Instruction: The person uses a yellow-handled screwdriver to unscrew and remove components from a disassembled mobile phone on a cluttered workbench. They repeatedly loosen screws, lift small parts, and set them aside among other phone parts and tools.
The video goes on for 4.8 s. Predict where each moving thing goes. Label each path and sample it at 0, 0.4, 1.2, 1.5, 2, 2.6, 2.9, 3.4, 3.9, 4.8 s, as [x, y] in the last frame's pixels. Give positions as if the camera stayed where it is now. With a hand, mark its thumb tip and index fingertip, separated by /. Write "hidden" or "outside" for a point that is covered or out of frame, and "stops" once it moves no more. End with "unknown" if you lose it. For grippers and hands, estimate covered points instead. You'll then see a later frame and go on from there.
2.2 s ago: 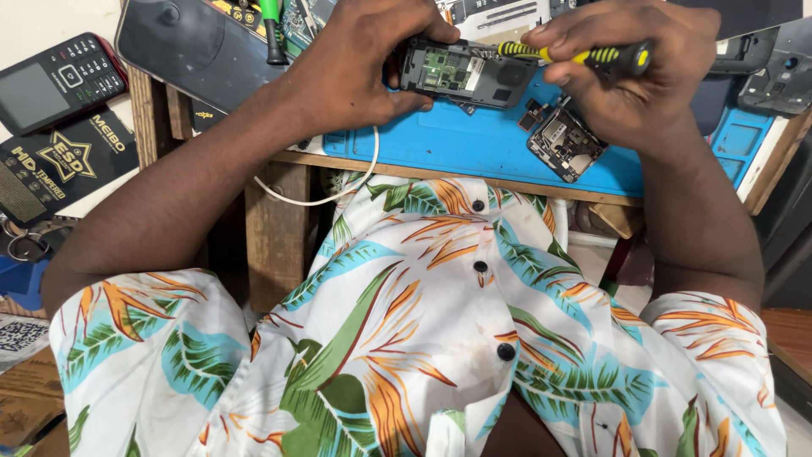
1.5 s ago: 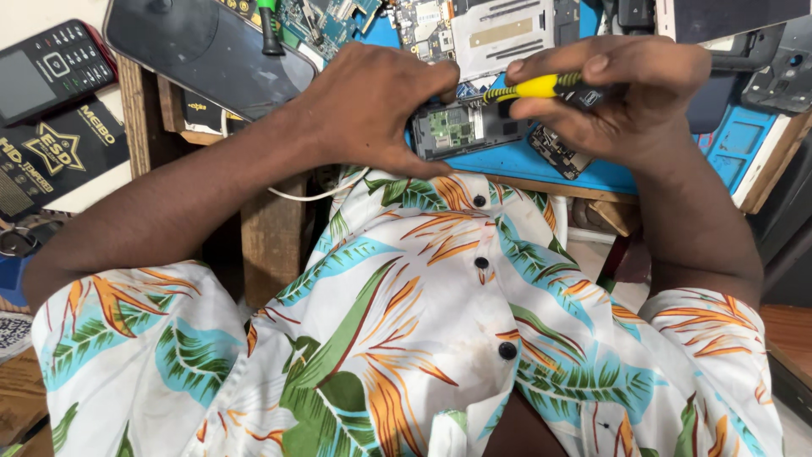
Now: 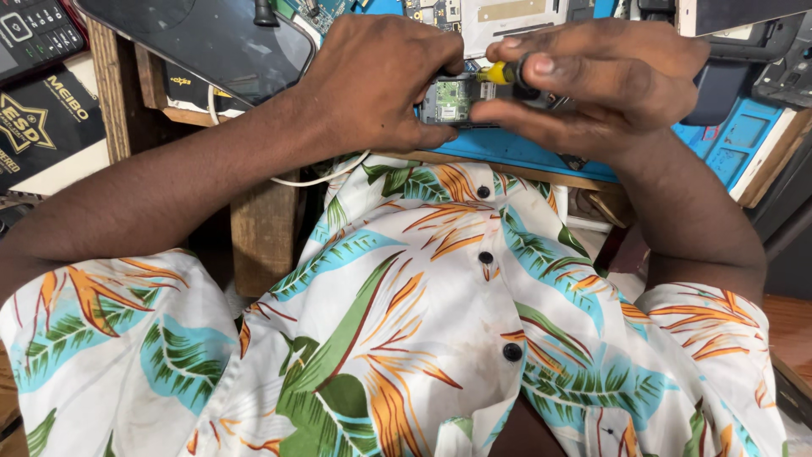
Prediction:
yellow and black screwdriver: [500, 74] [509, 84] [525, 80] [513, 53] [527, 65] [527, 57] [521, 59] [519, 65] [519, 56] [564, 50]
small gray disassembled phone with green circuit board: [469, 102] [477, 99] [478, 99] [482, 99] stops
left hand: [444, 136]/[443, 71] [448, 137]/[443, 73] [447, 137]/[444, 71] [447, 137]/[447, 71] [456, 153]/[451, 74] [451, 141]/[442, 98] [448, 142]/[436, 108] [450, 142]/[440, 105] [451, 142]/[439, 105] [441, 150]/[446, 93]
right hand: [491, 97]/[545, 58] [494, 96]/[527, 72] [510, 93]/[583, 79] [534, 61]/[564, 47] [527, 74]/[585, 57] [533, 78]/[596, 46] [514, 87]/[580, 44] [507, 94]/[577, 44] [512, 81]/[569, 43] [557, 79]/outside

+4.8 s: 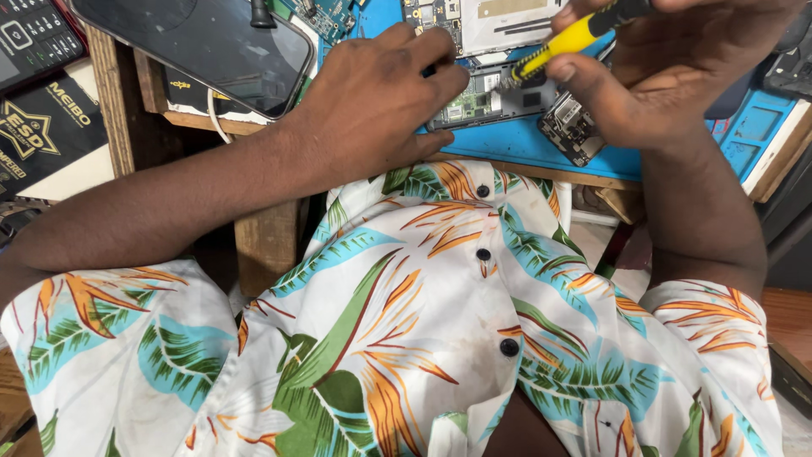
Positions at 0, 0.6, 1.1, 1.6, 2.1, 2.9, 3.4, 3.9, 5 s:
yellow and black screwdriver: [568, 39] [534, 84] [532, 95] [533, 97] [525, 187] [513, 153] [521, 125] hidden [496, 108]
small gray disassembled phone with green circuit board: [486, 96] [481, 91] [482, 89] [483, 91] [484, 84] [478, 63] [478, 63] [477, 52] [484, 49]
left hand: [441, 144]/[446, 86] [446, 137]/[442, 83] [447, 135]/[446, 84] [448, 136]/[448, 83] [446, 133]/[439, 92] [435, 117]/[427, 56] [439, 121]/[438, 41] [441, 110]/[434, 28] [457, 93]/[428, 45]
right hand: [561, 69]/outside [527, 110]/[595, 47] [527, 118]/[590, 67] [525, 121]/[588, 79] [518, 191]/[561, 238] [516, 191]/[517, 181] [543, 164]/[501, 117] [531, 146]/[508, 114] [497, 126]/[504, 101]

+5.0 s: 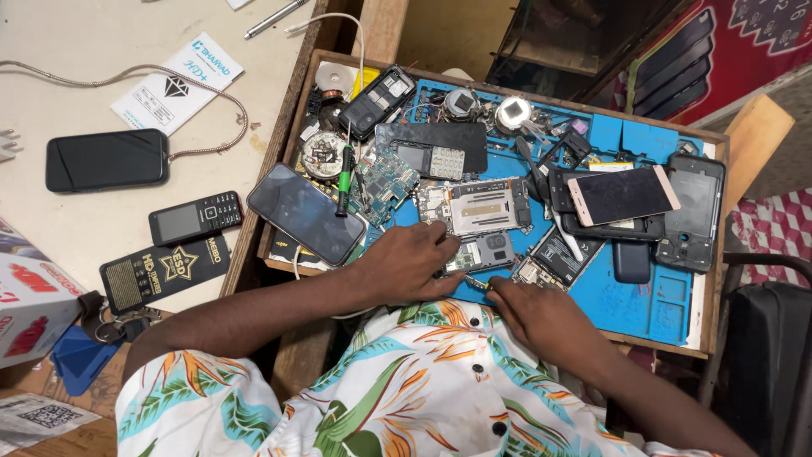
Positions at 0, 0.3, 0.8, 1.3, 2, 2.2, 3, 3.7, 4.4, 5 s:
yellow and black screwdriver: [488, 289] [490, 287] [512, 291] [521, 273] [512, 285] [512, 278] [508, 279] [508, 275] [501, 264] [500, 264]
left hand: [460, 278]/[441, 252] [463, 280]/[443, 254] [462, 279]/[446, 251] [463, 276]/[450, 247] [461, 276]/[450, 250] [462, 277]/[449, 251] [463, 275]/[449, 254] [460, 266]/[449, 261] [454, 261]/[446, 258] [454, 261]/[448, 256]
right hand: [490, 301]/[493, 286] [490, 297]/[492, 287] [513, 305]/[505, 280] [534, 294]/[524, 273] [531, 303]/[519, 283] [529, 297]/[518, 280] [528, 307]/[509, 279] [528, 302]/[511, 279] [527, 289]/[506, 265] [527, 288]/[501, 263]

